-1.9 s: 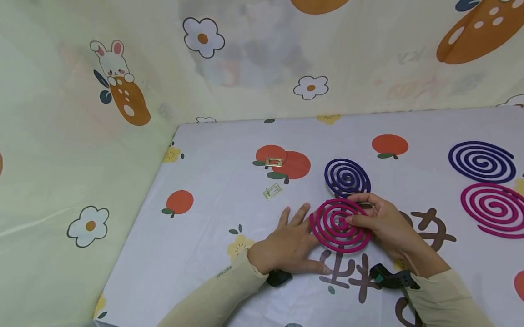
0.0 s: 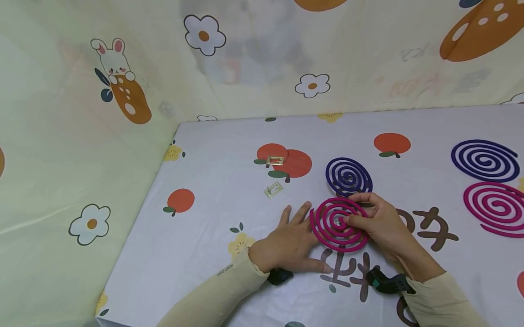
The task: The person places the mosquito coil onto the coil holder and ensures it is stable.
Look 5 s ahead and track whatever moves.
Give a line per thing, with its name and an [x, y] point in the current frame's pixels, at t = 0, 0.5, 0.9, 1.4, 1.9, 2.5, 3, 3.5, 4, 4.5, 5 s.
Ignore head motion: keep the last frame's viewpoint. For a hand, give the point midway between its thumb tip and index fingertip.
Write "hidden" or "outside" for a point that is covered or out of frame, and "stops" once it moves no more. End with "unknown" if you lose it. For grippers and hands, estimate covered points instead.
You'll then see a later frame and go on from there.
pink mosquito coil: [341, 224] [340, 224] [339, 224] [339, 224] [335, 224] [316, 214] [308, 203] [303, 194] [299, 184] [301, 185] [299, 180]
right hand: [351, 206] [351, 207] [353, 209] [354, 219] [353, 226] [333, 215] [325, 205] [318, 202] [317, 194] stops

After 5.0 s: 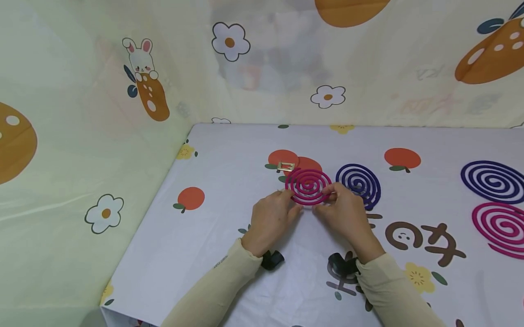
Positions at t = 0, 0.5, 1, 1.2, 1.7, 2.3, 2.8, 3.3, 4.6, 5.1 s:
pink mosquito coil: [507, 230] [507, 230] [507, 230] [507, 230] [507, 230] [507, 230] hidden hidden [476, 236] [461, 241]
small metal coil holder: [283, 194] [283, 194] [283, 194] [283, 194] [283, 194] [283, 194] [283, 194] [281, 192] [282, 198] [291, 218]
left hand: [305, 202] [306, 201] [304, 200] [302, 196] [291, 185] [291, 187] [291, 189] [290, 192] [290, 201] [296, 221]
right hand: [326, 200] [328, 199] [327, 198] [328, 197] [361, 193] [466, 202] unknown

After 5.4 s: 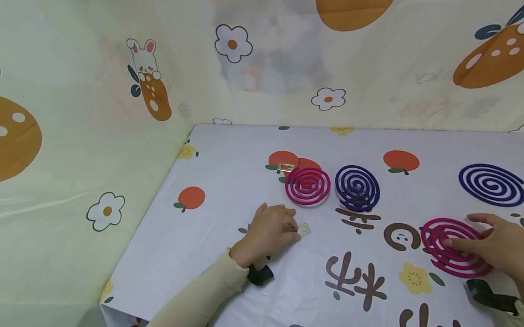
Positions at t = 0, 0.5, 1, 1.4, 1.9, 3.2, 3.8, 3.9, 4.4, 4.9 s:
pink mosquito coil: [450, 245] [436, 249] [410, 239] [399, 237] [389, 234] stops
small metal coil holder: [301, 231] [317, 237] [331, 238] [341, 235] [339, 230] [337, 235] [343, 235] [343, 235] [346, 233] [348, 228]
left hand: [305, 232] [321, 238] [335, 238] [345, 236] [347, 234] [347, 239] [344, 231] [342, 229] [346, 238] [350, 234]

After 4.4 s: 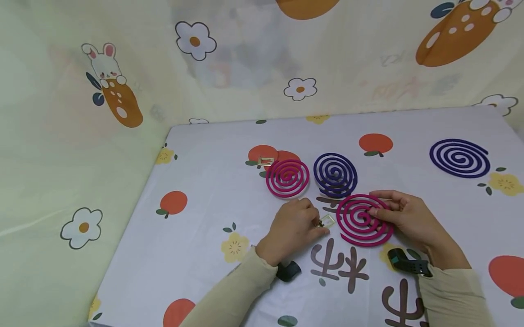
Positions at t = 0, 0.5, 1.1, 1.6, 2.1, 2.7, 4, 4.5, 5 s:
pink mosquito coil: [364, 220] [365, 220] [366, 220] [365, 219] [363, 219] [353, 219] [340, 222] stops
left hand: [327, 227] [331, 222] [337, 220] [328, 221] [330, 231] [333, 234] unknown
right hand: [373, 199] [374, 199] [374, 199] [375, 199] [371, 200] [361, 200] [349, 202] stops

